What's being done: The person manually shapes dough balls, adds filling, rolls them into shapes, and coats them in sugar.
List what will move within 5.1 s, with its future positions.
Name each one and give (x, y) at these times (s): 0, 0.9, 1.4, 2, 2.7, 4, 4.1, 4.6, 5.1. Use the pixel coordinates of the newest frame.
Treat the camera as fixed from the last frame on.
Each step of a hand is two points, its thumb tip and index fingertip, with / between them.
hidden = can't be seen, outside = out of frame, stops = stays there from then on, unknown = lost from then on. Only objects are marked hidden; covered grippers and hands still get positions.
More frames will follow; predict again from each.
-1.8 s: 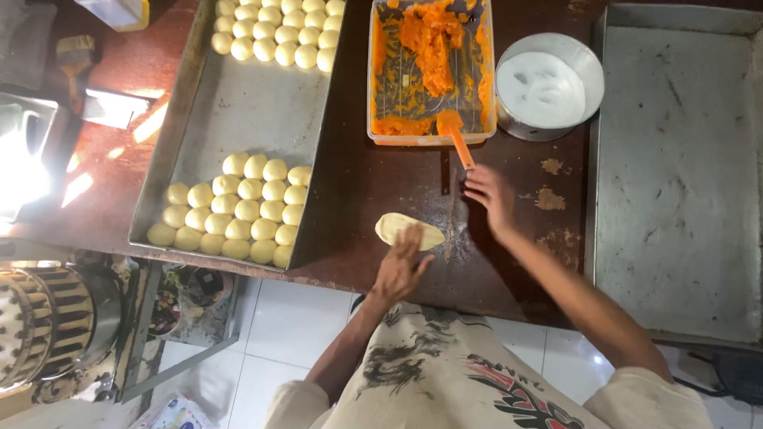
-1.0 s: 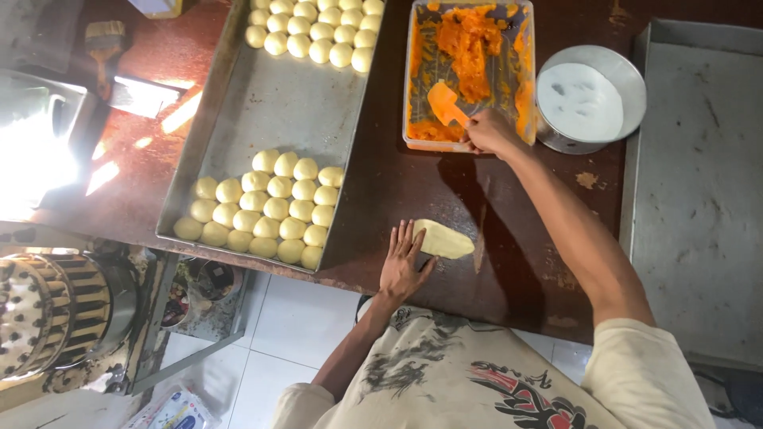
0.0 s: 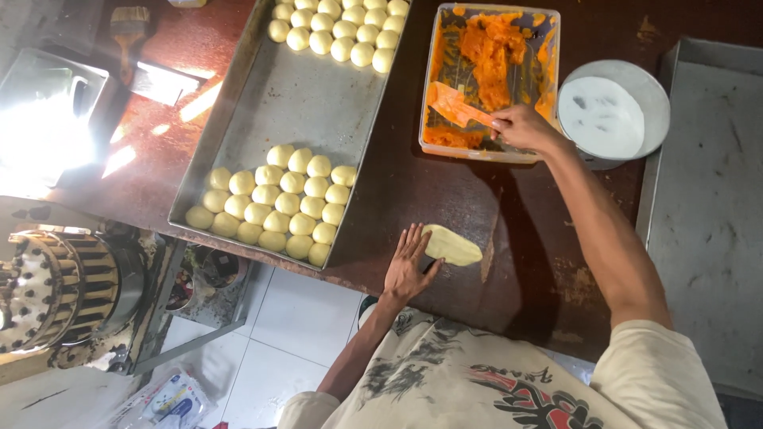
orange plastic spatula: (467, 111) (485, 232) (483, 234) (514, 243) (528, 172) (514, 160) stops
left hand: (441, 260)/(428, 230) (423, 247)/(423, 219) (420, 247)/(423, 220) (423, 247)/(425, 222) (425, 251)/(426, 223) (443, 238)/(453, 230) (444, 237)/(451, 228) (447, 230)/(451, 228) (448, 224)/(450, 220)
right hand: (493, 124)/(486, 126) (524, 247)/(506, 234) (536, 238)/(504, 233) (575, 257)/(538, 246) (544, 209)/(531, 197) (470, 257)/(475, 236) (468, 255)/(470, 241) (466, 257)/(472, 244) (463, 249)/(471, 241)

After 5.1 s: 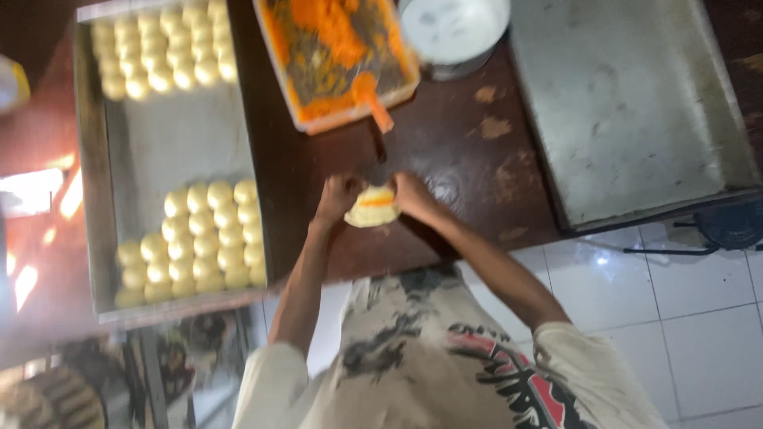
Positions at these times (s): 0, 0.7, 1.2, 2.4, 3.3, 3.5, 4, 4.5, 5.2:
piece of pale yellow dough: (373, 206) (374, 211) (368, 215) (378, 205) (378, 210) (379, 211) (377, 210) (378, 214) (375, 225)
left hand: (360, 184)/(360, 180) (355, 202)/(357, 195) (356, 233)/(365, 217) (370, 230)/(371, 203) (377, 238)/(372, 213) (368, 239)/(371, 213) (378, 239)/(376, 216) (375, 237)/(373, 219) (371, 247)/(369, 219)
right hand: (386, 200)/(390, 189) (388, 194)/(389, 192) (392, 222)/(389, 216) (394, 231)/(385, 205) (391, 240)/(386, 216) (397, 239)/(384, 215) (386, 245)/(382, 213) stops

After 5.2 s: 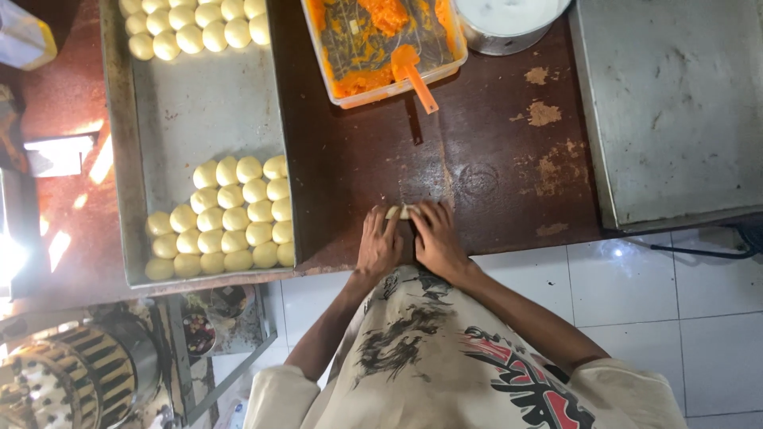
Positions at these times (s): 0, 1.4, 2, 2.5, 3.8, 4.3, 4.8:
piece of pale yellow dough: (402, 213) (412, 190) (418, 213) (415, 179) (409, 206) (408, 183) (415, 214)
left hand: (396, 236)/(397, 207) (396, 161)/(398, 133) (418, 226)/(416, 200) (411, 158)/(403, 128) (409, 196)/(382, 170) (398, 159)/(384, 130) (406, 220)/(395, 193)
right hand: (418, 238)/(411, 208) (406, 150)/(410, 130) (394, 234)/(409, 194) (390, 149)/(403, 113) (416, 195)/(450, 166) (410, 150)/(439, 116) (424, 223)/(446, 187)

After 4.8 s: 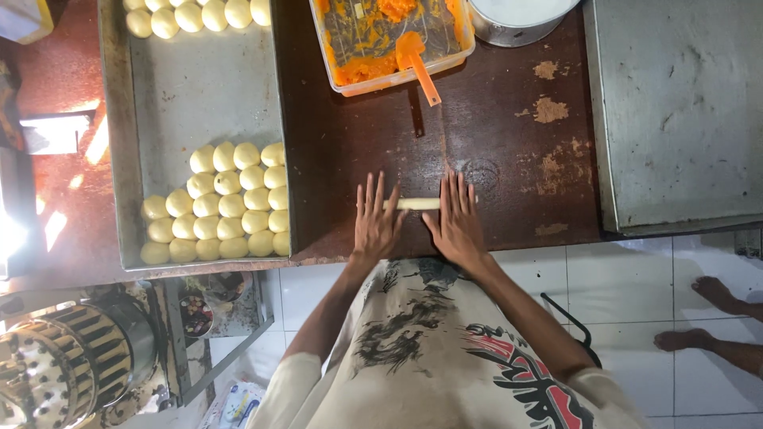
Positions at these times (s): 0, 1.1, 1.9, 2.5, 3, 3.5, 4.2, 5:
piece of pale yellow dough: (416, 204) (410, 176) (417, 219) (415, 182) (415, 178) (418, 208) (414, 209) (416, 189)
left hand: (407, 209)/(396, 181) (393, 149)/(374, 122) (405, 245)/(393, 212) (401, 166)/(387, 140) (400, 164)/(388, 136) (405, 224)/(394, 197) (375, 204)/(369, 230) (370, 200)/(379, 195)
right hand: (425, 213)/(449, 178) (425, 141)/(456, 113) (434, 240)/(457, 203) (423, 158)/(455, 128) (424, 156)/(454, 125) (433, 223)/(457, 187) (457, 208)/(461, 190) (456, 194)/(467, 192)

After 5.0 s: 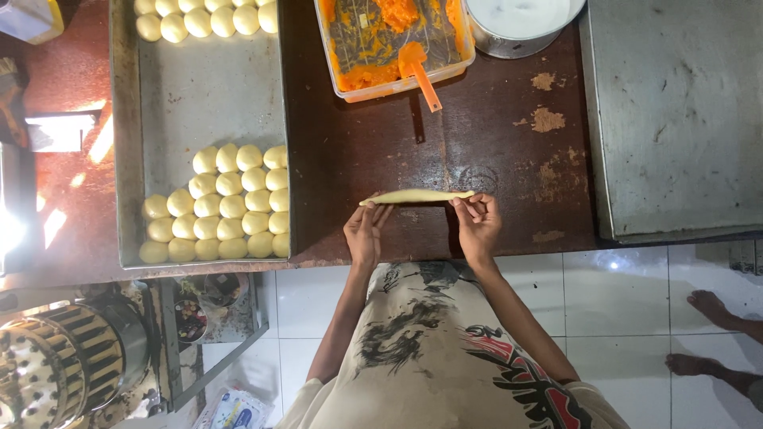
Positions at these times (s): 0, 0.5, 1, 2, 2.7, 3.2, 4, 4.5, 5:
left hand: (371, 206)/(381, 201) (385, 194)/(393, 187) (413, 185)/(413, 173) (413, 181)/(416, 176) (421, 193)/(418, 182) (416, 187)/(419, 179) (415, 186)/(419, 176) stops
right hand: (456, 202)/(467, 199) (459, 199)/(458, 191) (423, 191)/(423, 180) (420, 197)/(418, 188) (426, 182)/(428, 177) (427, 198)/(423, 185) (420, 194)/(423, 181) stops

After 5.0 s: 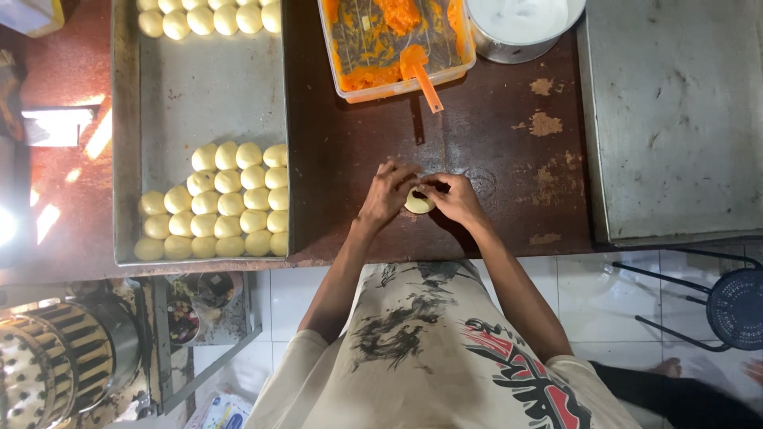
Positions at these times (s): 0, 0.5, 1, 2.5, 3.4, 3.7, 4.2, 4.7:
piece of pale yellow dough: (418, 201) (419, 206) (436, 221) (482, 181) (514, 11) (511, 18) (501, 11) (502, 14)
left hand: (413, 183)/(416, 173) (414, 195)/(419, 188) (437, 219)/(435, 198) (494, 175)/(490, 159) (420, 152)/(412, 138) (422, 148)/(414, 132) stops
right hand: (420, 191)/(420, 183) (425, 200)/(425, 196) (443, 234)/(456, 214) (493, 190)/(476, 183) (526, 10)/(515, 5) (498, 41)/(501, 18) (490, 44)/(491, 13) (485, 47)/(490, 17)

